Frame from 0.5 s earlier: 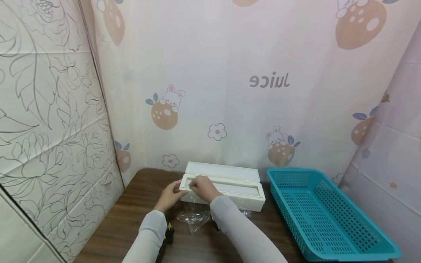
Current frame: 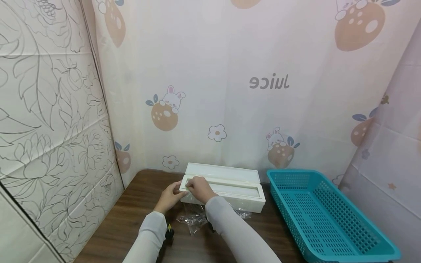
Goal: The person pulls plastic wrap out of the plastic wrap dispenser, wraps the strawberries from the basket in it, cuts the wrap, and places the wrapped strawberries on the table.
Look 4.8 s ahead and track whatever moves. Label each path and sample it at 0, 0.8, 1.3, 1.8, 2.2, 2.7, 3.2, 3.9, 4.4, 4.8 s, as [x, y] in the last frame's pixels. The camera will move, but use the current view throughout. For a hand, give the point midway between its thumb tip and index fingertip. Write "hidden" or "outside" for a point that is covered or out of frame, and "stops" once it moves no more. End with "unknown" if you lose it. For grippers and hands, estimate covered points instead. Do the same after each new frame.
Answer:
clear plastic wrap sheet: [196, 216] [196, 216] [196, 216] [196, 216] [196, 216] [196, 216] [208, 213] [221, 212] [221, 213] [222, 216]
left hand: [191, 187] [191, 188] [191, 187] [190, 187] [191, 186] [190, 186] [198, 189] [225, 214] [226, 222] [227, 225]
right hand: [193, 188] [191, 189] [188, 188] [188, 187] [195, 188] [215, 190] [234, 201] [232, 214] [232, 218] [233, 223]

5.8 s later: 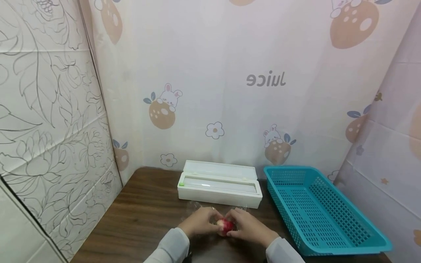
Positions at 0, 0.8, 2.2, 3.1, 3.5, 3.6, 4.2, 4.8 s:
clear plastic wrap sheet: [222, 218] [222, 220] [222, 224] [223, 222] [222, 221] [222, 221] [223, 222] [227, 226]
left hand: [230, 227] [228, 225] [226, 227] [224, 218] [223, 218] [222, 217] [225, 221] [227, 222]
right hand: [232, 229] [230, 231] [231, 229] [232, 222] stops

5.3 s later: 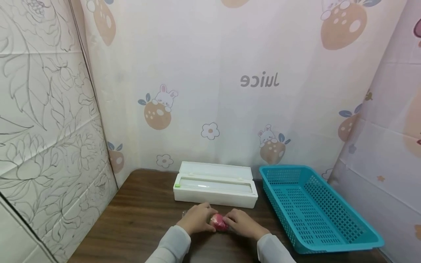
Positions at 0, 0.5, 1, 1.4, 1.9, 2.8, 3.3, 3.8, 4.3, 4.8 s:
red strawberry: [218, 222] [217, 219] [218, 206] [219, 202] [220, 196] [220, 191] [222, 191] [226, 191] [221, 189] [220, 189]
clear plastic wrap sheet: [218, 222] [217, 219] [217, 206] [217, 202] [219, 197] [219, 192] [220, 191] [224, 192] [220, 189] [218, 190]
left hand: [224, 224] [222, 221] [225, 209] [226, 204] [225, 197] [225, 193] [226, 192] [231, 193] [225, 191] [223, 191]
right hand: [229, 223] [230, 221] [231, 208] [231, 203] [238, 204] [234, 202] [230, 200] [223, 206] [229, 203] [238, 189]

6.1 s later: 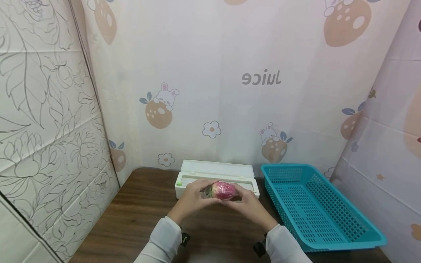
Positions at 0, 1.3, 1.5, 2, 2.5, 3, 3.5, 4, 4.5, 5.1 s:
left hand: [227, 192] [225, 191] [225, 191] [225, 191] [219, 188] [223, 192] [228, 187] [235, 189] [226, 198] [217, 190]
right hand: [229, 194] [232, 183] [231, 184] [230, 190] [233, 186] [232, 183] stops

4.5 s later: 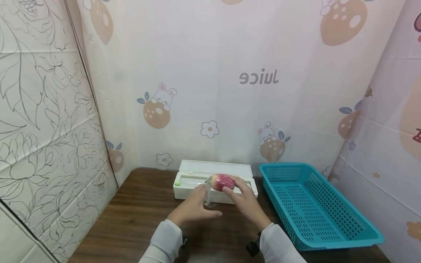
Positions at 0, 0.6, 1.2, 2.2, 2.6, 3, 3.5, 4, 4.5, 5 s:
left hand: [224, 198] [216, 190] [224, 191] [223, 183] [221, 184] [221, 187] [221, 184] [219, 181] [218, 180] [223, 182]
right hand: [230, 182] [229, 182] [228, 183] [227, 184] [226, 188] [227, 190] [231, 187] [228, 186] [226, 185] [228, 189]

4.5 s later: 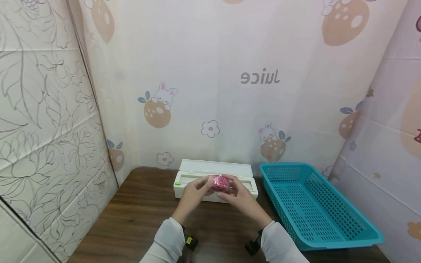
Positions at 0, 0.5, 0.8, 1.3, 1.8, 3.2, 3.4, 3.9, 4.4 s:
left hand: [219, 179] [223, 181] [224, 184] [220, 182] [221, 182] [217, 181] [217, 186] stops

